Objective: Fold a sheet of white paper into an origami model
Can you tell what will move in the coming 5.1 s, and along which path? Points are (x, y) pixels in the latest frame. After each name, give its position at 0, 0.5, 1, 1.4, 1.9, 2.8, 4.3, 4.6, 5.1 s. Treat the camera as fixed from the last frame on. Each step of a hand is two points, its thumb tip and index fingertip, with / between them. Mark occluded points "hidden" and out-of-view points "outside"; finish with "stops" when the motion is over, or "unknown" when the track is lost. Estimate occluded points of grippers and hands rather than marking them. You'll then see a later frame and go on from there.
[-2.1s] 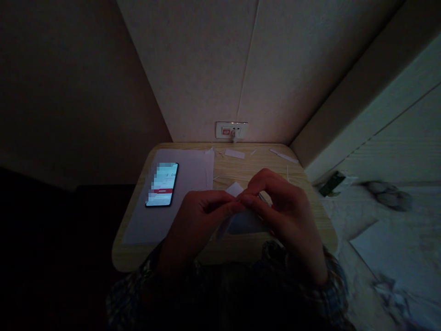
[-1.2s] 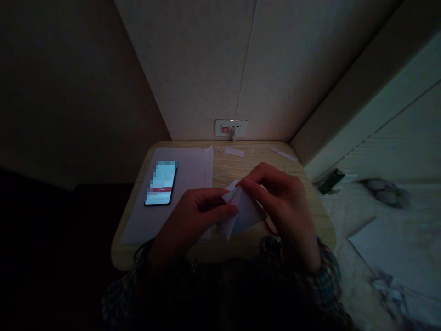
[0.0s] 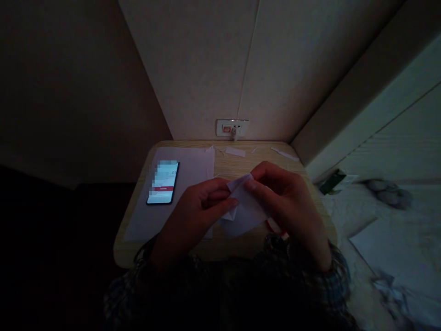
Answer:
white folded origami paper: (243, 206) (246, 206) (247, 207) (246, 205) (247, 203) (249, 209) (240, 203) (241, 192) (248, 205)
left hand: (246, 207)/(241, 201) (249, 209)/(243, 203) (247, 215)/(238, 205) (247, 207)/(236, 201) (245, 195)/(241, 199) (234, 205)/(241, 192) (236, 187)/(234, 179) (234, 184)/(225, 183) (246, 192)/(256, 191)
right hand: (241, 181)/(250, 188) (247, 174)/(256, 192) (243, 182)/(254, 196) (249, 178)/(250, 189) (247, 182)/(257, 193) (252, 180)/(261, 190) (244, 188)/(246, 192) (249, 183)/(251, 187) (253, 202)/(245, 197)

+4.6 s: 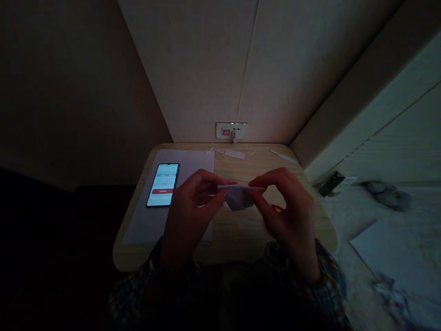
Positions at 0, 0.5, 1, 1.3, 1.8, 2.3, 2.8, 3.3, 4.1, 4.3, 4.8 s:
white folded origami paper: (240, 196) (247, 209) (255, 229) (256, 231) (259, 233) (255, 217) (253, 203) (254, 193) (247, 205) (249, 199) (245, 195)
left hand: (233, 188)/(225, 187) (245, 196)/(255, 195) (242, 210)/(264, 210) (243, 212)/(270, 213) (246, 208)/(265, 209) (245, 194)/(252, 195) (241, 187)/(242, 187) (236, 184)/(235, 185) (252, 211)/(254, 222) (252, 201)/(258, 207) (244, 205)/(244, 210)
right hand: (248, 187)/(250, 191) (252, 206)/(244, 201) (265, 217)/(252, 218) (269, 218)/(251, 215) (268, 225)/(246, 221) (270, 215)/(247, 202) (272, 214)/(246, 189) (262, 190)/(266, 176) (244, 198)/(245, 189) (260, 194)/(269, 169) (254, 199)/(263, 202)

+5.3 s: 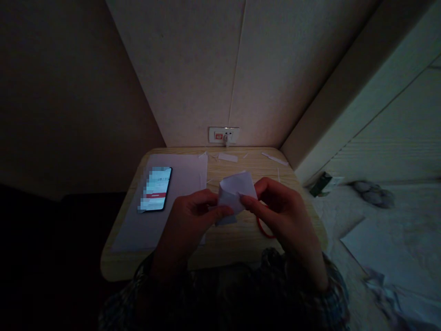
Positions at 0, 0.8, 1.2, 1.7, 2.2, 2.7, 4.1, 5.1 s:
white folded origami paper: (236, 193) (237, 192) (234, 199) (234, 203) (235, 203) (237, 207) (238, 208) (243, 200)
left hand: (233, 209)/(232, 205) (239, 202)/(234, 209) (241, 205)/(232, 204) (243, 209)/(229, 208) (245, 207)/(228, 208) (234, 201)/(228, 209) (229, 199)/(228, 206) (241, 212)/(237, 214)
right hand: (238, 198)/(252, 207) (237, 196)/(248, 203) (235, 200)/(247, 211) (233, 204)/(247, 214) (234, 200)/(241, 208) (235, 203)/(247, 213) (232, 203)/(242, 211) (239, 194)/(245, 202)

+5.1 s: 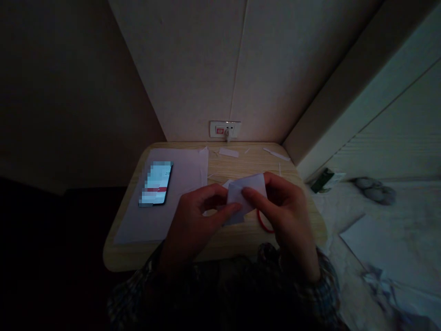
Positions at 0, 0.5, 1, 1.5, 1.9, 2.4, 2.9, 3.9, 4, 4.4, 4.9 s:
white folded origami paper: (244, 195) (244, 193) (247, 194) (250, 192) (250, 190) (248, 189) (251, 189) (255, 186) (254, 187) (257, 185) (257, 184)
left hand: (242, 206)/(238, 209) (245, 207)/(238, 198) (239, 200)/(234, 207) (238, 200)/(235, 197) (242, 211)/(235, 197) (241, 201)/(232, 204) (243, 203)/(239, 199) (240, 209)/(230, 206) (239, 210)/(229, 208) (239, 211)/(230, 201) (237, 202)/(231, 205)
right hand: (241, 189)/(247, 197) (241, 186)/(246, 195) (245, 186)/(252, 194) (250, 180)/(256, 191) (250, 180)/(256, 191) (249, 181)/(254, 190) (251, 182)/(256, 191) (259, 178)/(262, 188) (258, 179)/(261, 189) (264, 175)/(265, 186) (264, 177)/(263, 186)

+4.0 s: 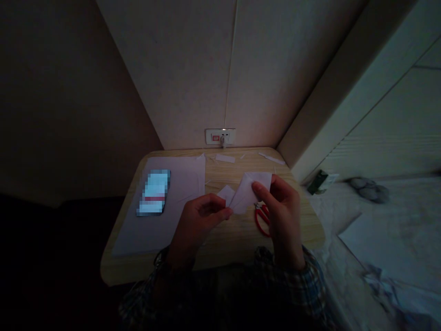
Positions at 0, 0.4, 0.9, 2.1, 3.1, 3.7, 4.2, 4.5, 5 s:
white folded origami paper: (249, 190) (251, 189) (251, 188) (220, 194) (216, 201) (224, 210) (222, 177) (217, 177) (215, 164)
left hand: (236, 214)/(225, 212) (235, 215)/(226, 206) (233, 206)/(228, 210) (211, 190)/(205, 191) (224, 199)/(214, 200) (231, 204)/(224, 207) (228, 179)/(224, 167) (223, 188)/(224, 166) (220, 173)/(221, 156)
right hand: (251, 183)/(255, 192) (257, 179)/(259, 190) (257, 181)/(257, 190) (228, 199)/(236, 206) (220, 199)/(226, 207) (225, 196)/(231, 202) (221, 158)/(230, 164) (217, 162)/(228, 169) (213, 148)/(221, 154)

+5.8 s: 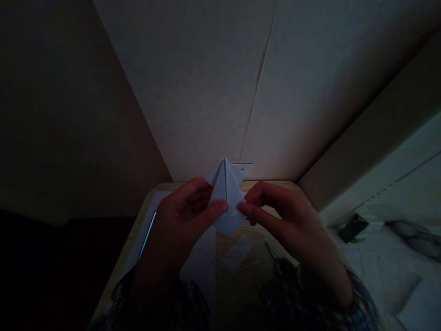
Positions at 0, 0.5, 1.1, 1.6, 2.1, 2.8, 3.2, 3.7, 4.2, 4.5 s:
white folded origami paper: (227, 197) (227, 196) (221, 189) (222, 192) (225, 192) (232, 191) (230, 188) (233, 189) (235, 190) (240, 192)
left hand: (238, 205)/(228, 187) (234, 209)/(227, 197) (229, 194)/(216, 178) (228, 196)/(211, 153) (240, 210)/(234, 184) (232, 198)/(227, 172) (234, 202)/(225, 174) (217, 191)/(229, 165) (236, 223)/(240, 194) (243, 225)/(241, 206)
right hand: (233, 202)/(246, 217) (233, 202)/(244, 215) (231, 223)/(245, 207) (237, 217)/(241, 218) (240, 219)/(237, 217) (242, 195)/(245, 188) (244, 197)/(243, 173) (250, 196)/(245, 169) (255, 201)/(248, 184) (257, 220)/(256, 184)

